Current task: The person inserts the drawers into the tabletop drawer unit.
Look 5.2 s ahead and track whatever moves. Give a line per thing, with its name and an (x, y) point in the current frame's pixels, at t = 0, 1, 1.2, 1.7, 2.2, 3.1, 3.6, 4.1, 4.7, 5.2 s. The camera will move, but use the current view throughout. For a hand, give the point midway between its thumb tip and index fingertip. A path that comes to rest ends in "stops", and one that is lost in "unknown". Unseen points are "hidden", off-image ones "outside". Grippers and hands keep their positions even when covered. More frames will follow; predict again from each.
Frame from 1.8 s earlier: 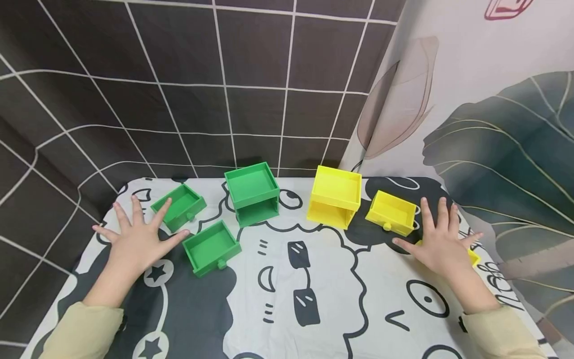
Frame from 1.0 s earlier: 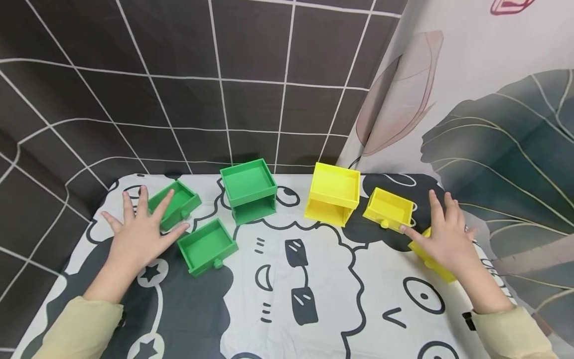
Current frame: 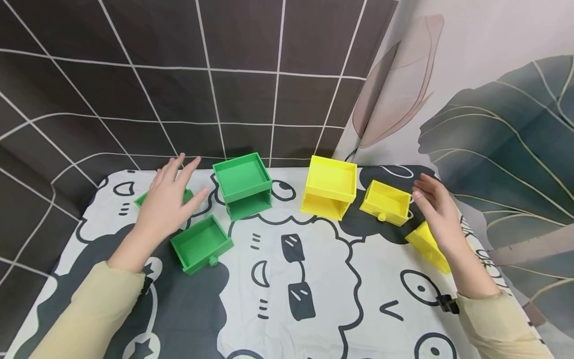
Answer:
yellow drawer with knob: (387, 202) (387, 202) (387, 202) (387, 202) (387, 202) (387, 202) (387, 200) (384, 203) (383, 212) (374, 221)
left hand: (205, 174) (289, 162) (304, 166) (316, 166) (319, 166) (319, 167) (316, 167) stops
right hand: (425, 183) (411, 199) (405, 204) (392, 215) (386, 217) (388, 212) (387, 211) (390, 211) (393, 225) (386, 237)

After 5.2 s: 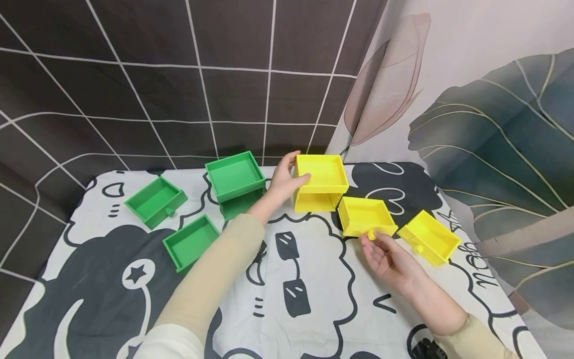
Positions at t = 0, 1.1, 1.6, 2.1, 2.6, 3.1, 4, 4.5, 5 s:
yellow drawer with knob: (367, 217) (324, 216) (325, 211) (324, 209) (322, 205) (321, 201) (321, 195) stops
right hand: (378, 233) (337, 233) (335, 228) (331, 225) (329, 217) (326, 206) (326, 201) (342, 214) (365, 225)

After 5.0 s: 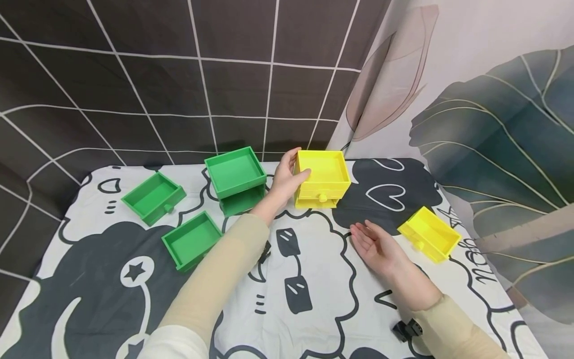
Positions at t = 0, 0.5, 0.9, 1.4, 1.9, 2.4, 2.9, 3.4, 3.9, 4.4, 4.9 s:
yellow drawer with knob: (430, 234) (430, 234) (430, 234) (430, 234) (430, 234) (430, 234) (430, 234) (430, 232) (431, 232) (422, 228) (406, 224)
right hand: (367, 222) (384, 229) (397, 236) (409, 241) (418, 246) (426, 246) (428, 243) (428, 242) (430, 241) (424, 239) (409, 239)

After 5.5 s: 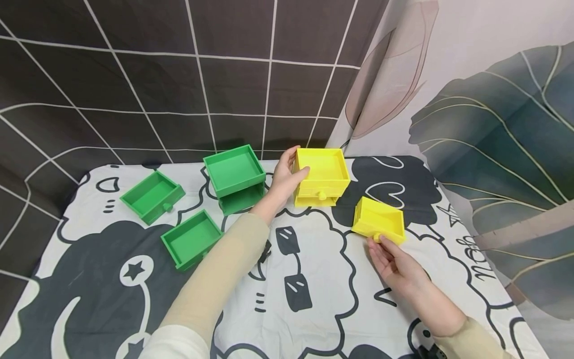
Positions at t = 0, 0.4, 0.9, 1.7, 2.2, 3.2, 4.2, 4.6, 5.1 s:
yellow drawer with knob: (379, 220) (367, 221) (354, 224) (329, 224) (319, 218) (324, 214) (322, 210) (320, 206) (319, 202)
right hand: (385, 236) (373, 237) (358, 241) (334, 242) (324, 238) (328, 231) (328, 222) (325, 216) (322, 206)

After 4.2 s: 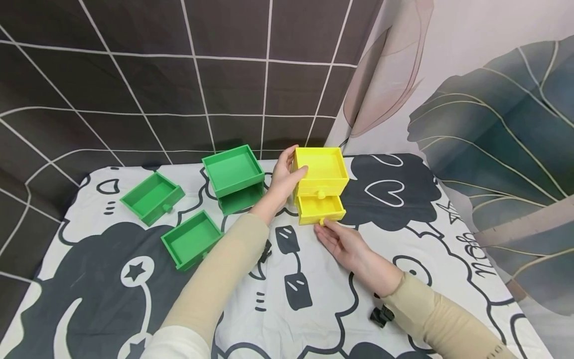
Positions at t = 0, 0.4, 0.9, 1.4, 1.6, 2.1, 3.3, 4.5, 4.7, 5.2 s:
right hand: (327, 220) (324, 214) (322, 205) (321, 203) (321, 203) (322, 204) (317, 201) (278, 175) (271, 173) (264, 165)

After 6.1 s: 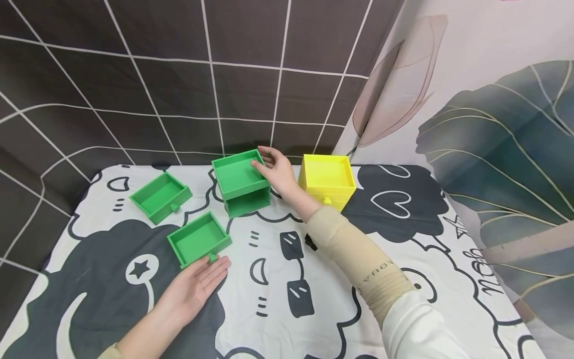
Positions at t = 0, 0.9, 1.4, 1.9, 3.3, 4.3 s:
green drawer with knob: (199, 240) (199, 240) (198, 240) (208, 238) (242, 218) (242, 213)
left hand: (215, 256) (215, 255) (213, 255) (216, 256) (247, 236) (248, 229)
right hand: (258, 154) (263, 158) (266, 161) stops

